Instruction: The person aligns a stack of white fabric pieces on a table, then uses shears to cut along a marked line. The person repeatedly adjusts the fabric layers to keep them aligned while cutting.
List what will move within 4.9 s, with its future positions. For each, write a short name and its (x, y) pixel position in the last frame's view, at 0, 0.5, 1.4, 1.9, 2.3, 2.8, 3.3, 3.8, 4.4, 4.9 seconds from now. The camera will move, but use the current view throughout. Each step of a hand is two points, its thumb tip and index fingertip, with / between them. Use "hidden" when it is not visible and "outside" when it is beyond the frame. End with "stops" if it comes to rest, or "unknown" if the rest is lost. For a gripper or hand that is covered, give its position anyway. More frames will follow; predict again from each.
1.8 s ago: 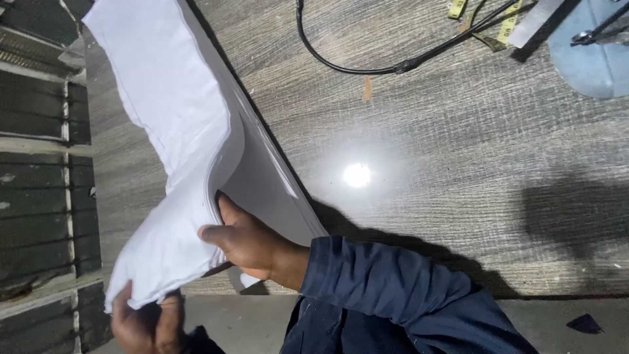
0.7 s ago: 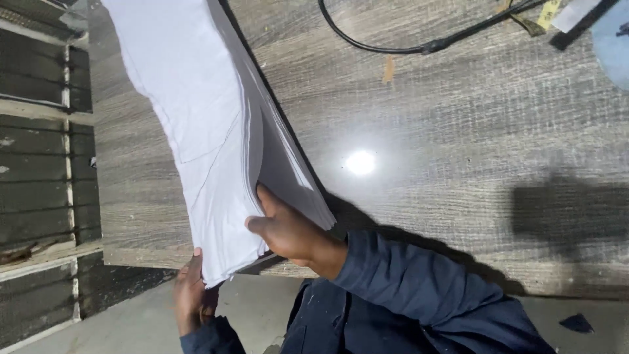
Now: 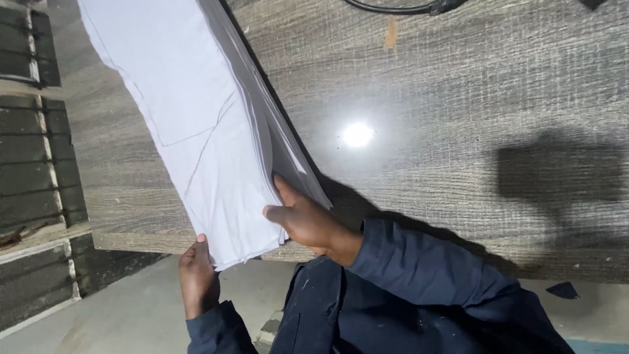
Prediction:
stack of white fabric pieces: (192, 98) (196, 101) (198, 111) (201, 112) (200, 104) (194, 89) (190, 84) (189, 89) stops
left hand: (200, 236)/(205, 266) (204, 235)/(203, 262) (205, 237)/(224, 251) (205, 238)/(225, 252) (211, 233)/(224, 256) (212, 232)/(223, 255) (212, 230)/(233, 240) (205, 278)/(224, 244) (179, 300)/(148, 261) (175, 294)/(131, 267)
right hand: (264, 208)/(260, 173) (280, 206)/(290, 178) (298, 207)/(309, 232) (302, 209)/(321, 235) (282, 183)/(300, 174) (272, 206)/(295, 201) (270, 195)/(269, 184) (198, 224)/(220, 228) (187, 214)/(223, 224) (191, 215)/(230, 225)

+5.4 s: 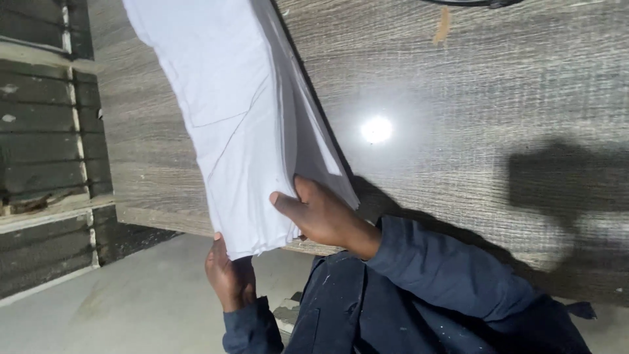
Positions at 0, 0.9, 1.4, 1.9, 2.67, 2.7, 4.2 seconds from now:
stack of white fabric pieces: (231, 88) (229, 83) (226, 88) (230, 88) (236, 85) (236, 84) (214, 76)
left hand: (219, 232)/(236, 224) (232, 233)/(246, 232) (232, 234)/(248, 233) (232, 229)/(254, 234) (237, 226)/(250, 221) (238, 225)/(250, 221) (244, 239)/(252, 233)
right hand: (272, 195)/(266, 190) (312, 190)/(317, 206) (325, 199)/(332, 214) (337, 190)/(352, 210) (302, 209)/(328, 201) (301, 210)/(324, 200) (244, 226)/(253, 165)

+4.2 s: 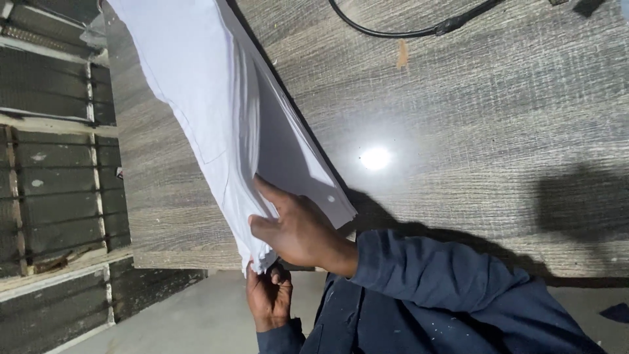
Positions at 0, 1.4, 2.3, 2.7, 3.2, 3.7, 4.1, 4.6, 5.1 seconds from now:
stack of white fabric pieces: (221, 113) (234, 108) (240, 115) (238, 116) (237, 121) (235, 115) (234, 113) (234, 112) (231, 108)
left hand: (255, 259)/(262, 253) (243, 243)/(246, 271) (253, 241)/(265, 259) (249, 245)/(261, 264) (253, 246)/(269, 262) (252, 245)/(269, 263) (252, 245)/(266, 254) (242, 261)/(261, 239) (239, 273)/(195, 260)
right hand: (249, 220)/(255, 175) (311, 198)/(303, 183) (327, 205)/(355, 216) (330, 206)/(354, 221) (319, 196)/(333, 176) (310, 211)/(327, 205) (304, 205)/(317, 205) (269, 215)/(279, 214) (233, 212)/(250, 221)

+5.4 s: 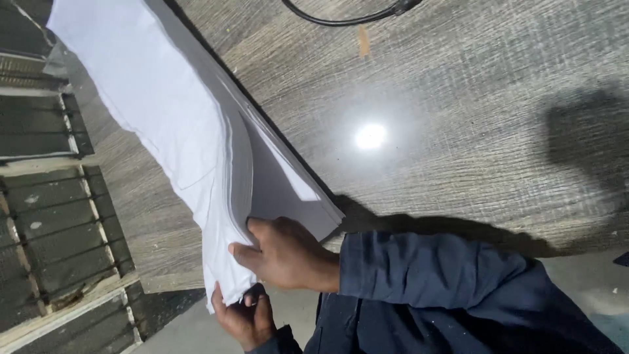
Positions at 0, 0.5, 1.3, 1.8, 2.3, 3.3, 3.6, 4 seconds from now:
stack of white fabric pieces: (192, 143) (189, 144) (195, 144) (200, 146) (203, 142) (206, 132) stops
left hand: (220, 285)/(226, 273) (234, 280)/(237, 265) (246, 272)/(252, 257) (248, 270)/(254, 252) (253, 266)/(252, 251) (254, 267)/(260, 275) (242, 237)/(239, 231) (241, 241)/(240, 239)
right hand: (232, 247)/(254, 253) (247, 241)/(260, 247) (283, 226)/(290, 234) (294, 221)/(310, 230) (299, 220)/(327, 223) (333, 211)/(339, 204) (334, 193)/(325, 189) (335, 190)/(315, 178)

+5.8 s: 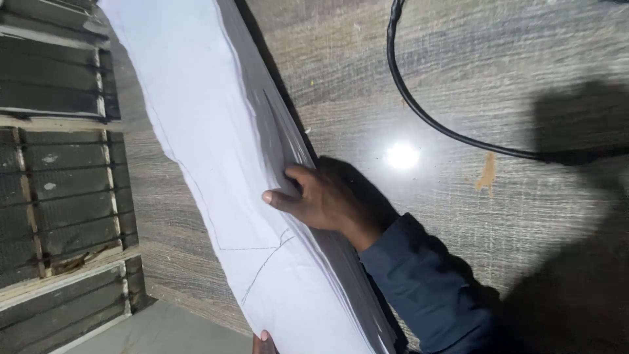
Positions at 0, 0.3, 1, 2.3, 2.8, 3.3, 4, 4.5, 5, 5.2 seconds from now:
stack of white fabric pieces: (221, 177) (232, 172) (245, 230) (258, 254) (264, 237) (265, 228) (275, 224) (271, 220) stops
right hand: (274, 194)/(295, 185) (326, 314)/(366, 307) outside/(311, 346) outside outside outside/(353, 333) outside/(360, 325) outside outside (389, 348)/(392, 345)

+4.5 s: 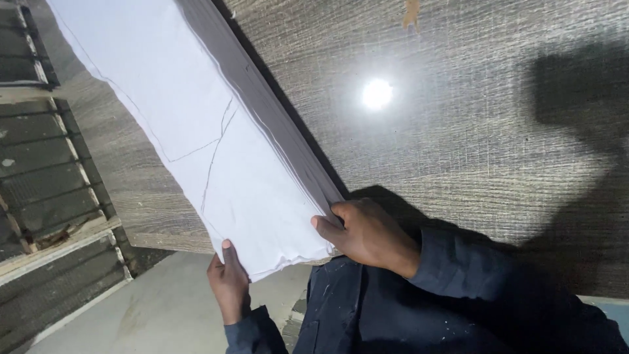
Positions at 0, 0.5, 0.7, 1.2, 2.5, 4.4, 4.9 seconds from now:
stack of white fabric pieces: (187, 108) (186, 107) (184, 107) (183, 108) (170, 130) (144, 123) (142, 134)
left hand: (223, 243)/(233, 267) (228, 238)/(245, 248) (231, 249)/(228, 234) (219, 217)/(195, 203) (218, 224)/(195, 215) (313, 235)/(315, 219) (318, 245)/(321, 224)
right hand: (315, 222)/(353, 232) (324, 216)/(367, 234) (315, 200)/(323, 202) (310, 217)/(319, 180) (300, 246)/(323, 232) outside unknown

